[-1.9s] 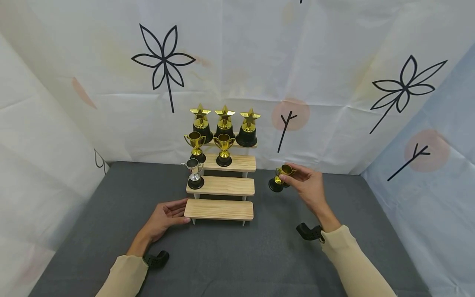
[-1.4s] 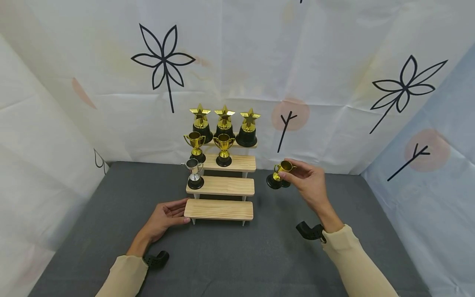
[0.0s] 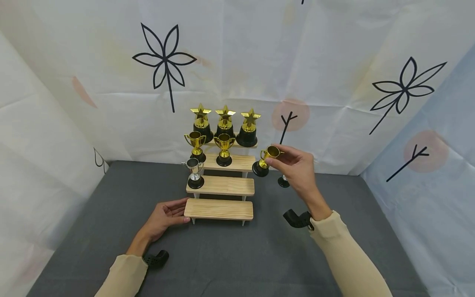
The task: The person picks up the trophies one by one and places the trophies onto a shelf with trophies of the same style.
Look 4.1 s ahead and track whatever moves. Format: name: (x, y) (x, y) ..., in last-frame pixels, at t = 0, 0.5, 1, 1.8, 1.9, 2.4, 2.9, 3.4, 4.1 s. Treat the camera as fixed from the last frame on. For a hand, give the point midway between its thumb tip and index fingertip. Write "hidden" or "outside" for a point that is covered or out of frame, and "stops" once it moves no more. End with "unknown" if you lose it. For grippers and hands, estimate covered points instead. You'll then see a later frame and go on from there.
gold cup trophy with black base: (265, 162) (258, 158) (253, 156) (251, 156) (251, 156) (250, 155) stops
right hand: (268, 154) (260, 150) (254, 147) (251, 146) (251, 146) (250, 145) stops

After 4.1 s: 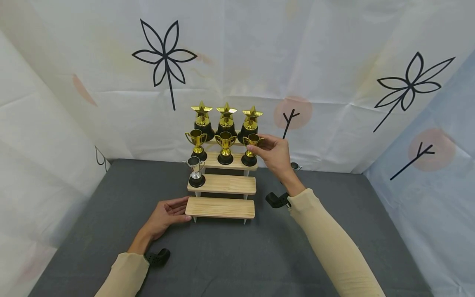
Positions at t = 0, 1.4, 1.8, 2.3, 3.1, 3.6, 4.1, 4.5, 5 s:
right hand: (251, 141) (256, 146) (262, 148) (271, 152) (287, 155) (292, 155) (297, 158) stops

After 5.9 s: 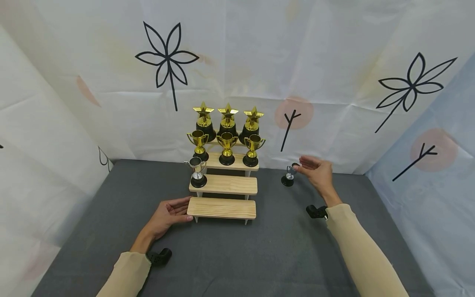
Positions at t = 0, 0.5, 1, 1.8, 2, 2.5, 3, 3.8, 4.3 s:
right hand: (298, 162) (295, 166) (295, 167) (294, 168) (294, 168) (296, 167) (297, 168) (295, 171) (290, 172)

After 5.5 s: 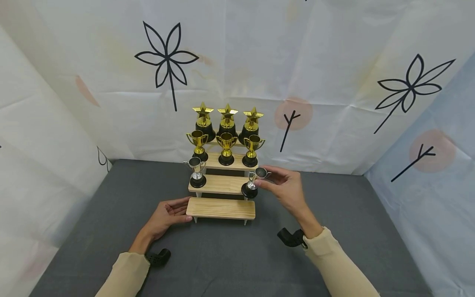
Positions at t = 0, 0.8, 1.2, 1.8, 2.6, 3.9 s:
silver cup trophy with black base: (253, 183) (240, 177) (235, 177) (232, 177) (227, 176) (226, 175)
right hand: (257, 176) (242, 168) (238, 168) (232, 168) (226, 168) (224, 167)

